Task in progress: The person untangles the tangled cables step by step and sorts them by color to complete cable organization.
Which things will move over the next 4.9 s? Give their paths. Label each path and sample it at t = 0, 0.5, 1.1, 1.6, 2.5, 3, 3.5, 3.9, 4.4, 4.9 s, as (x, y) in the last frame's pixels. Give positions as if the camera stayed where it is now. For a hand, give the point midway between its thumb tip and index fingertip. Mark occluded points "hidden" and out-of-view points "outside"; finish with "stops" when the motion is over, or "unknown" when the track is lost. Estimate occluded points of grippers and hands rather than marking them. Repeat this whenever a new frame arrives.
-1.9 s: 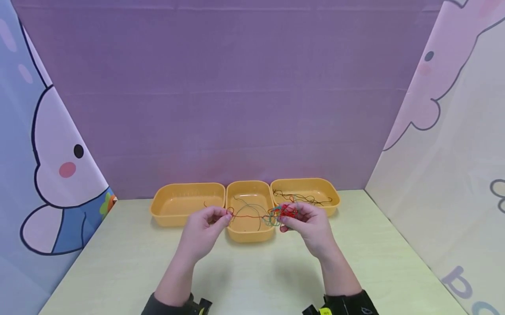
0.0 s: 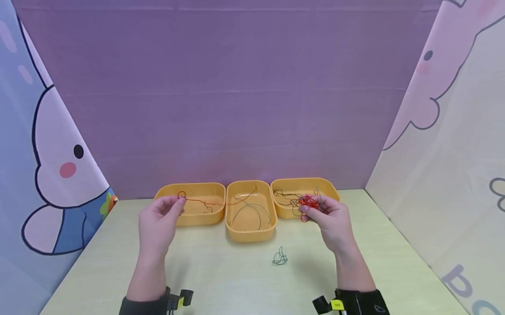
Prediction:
tangled bundle of colored wires: (308, 205) (308, 204) (307, 204) (307, 205) (306, 205) (316, 203) (318, 202) (320, 202) stops
thin red wire: (215, 204) (212, 205) (189, 195) (191, 197) (189, 213) stops
left hand: (185, 197) (181, 196) (164, 185) (166, 187) (168, 185) (168, 181) (189, 194) (229, 210) (269, 236) (281, 246)
right hand: (299, 203) (300, 203) (299, 203) (299, 203) (299, 203) (307, 203) (310, 202) stops

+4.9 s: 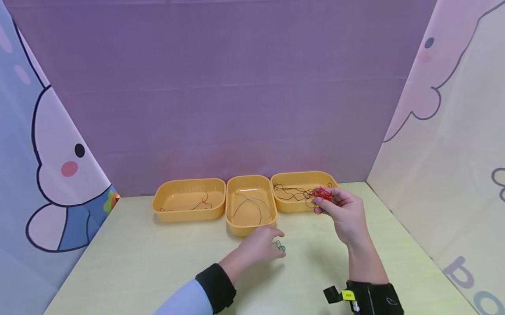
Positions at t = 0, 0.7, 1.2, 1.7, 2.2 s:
coiled green wire: (279, 248) (279, 250) (279, 251) (279, 242) (268, 216)

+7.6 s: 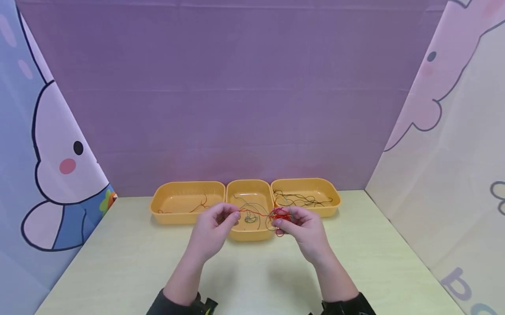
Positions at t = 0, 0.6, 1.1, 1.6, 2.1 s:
tangled bundle of colored wires: (280, 217) (285, 213) (294, 210) (300, 208) (300, 208)
thin red wire: (256, 213) (252, 209) (227, 196) (217, 189) (209, 188)
left hand: (239, 211) (226, 206) (201, 197) (191, 195) (189, 193)
right hand: (272, 215) (279, 211) (288, 206) (292, 205) (292, 205)

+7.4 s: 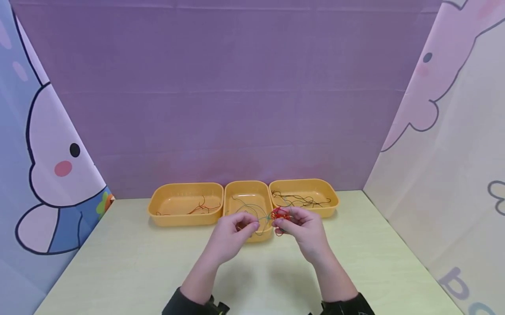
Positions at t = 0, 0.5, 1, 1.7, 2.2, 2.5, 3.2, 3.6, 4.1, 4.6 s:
tangled bundle of colored wires: (279, 216) (285, 214) (294, 210) (301, 207) stops
thin green wire: (265, 221) (258, 216) (243, 208) (228, 202) (238, 204) (239, 201) (249, 205) stops
left hand: (256, 221) (244, 215) (227, 208) (214, 204) (220, 204) (221, 199) (233, 200) (236, 202) (233, 199) (233, 198)
right hand: (273, 214) (279, 212) (287, 207) (294, 204) stops

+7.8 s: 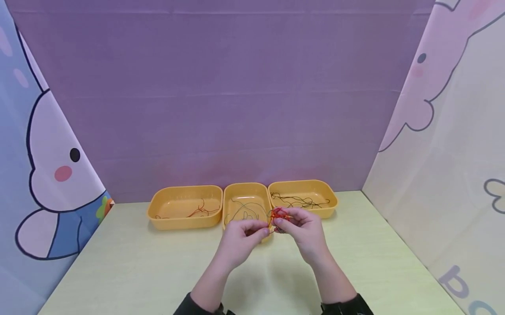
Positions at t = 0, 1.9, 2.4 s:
tangled bundle of colored wires: (278, 216) (266, 221) (261, 219)
left hand: (266, 225) (252, 221) (246, 219)

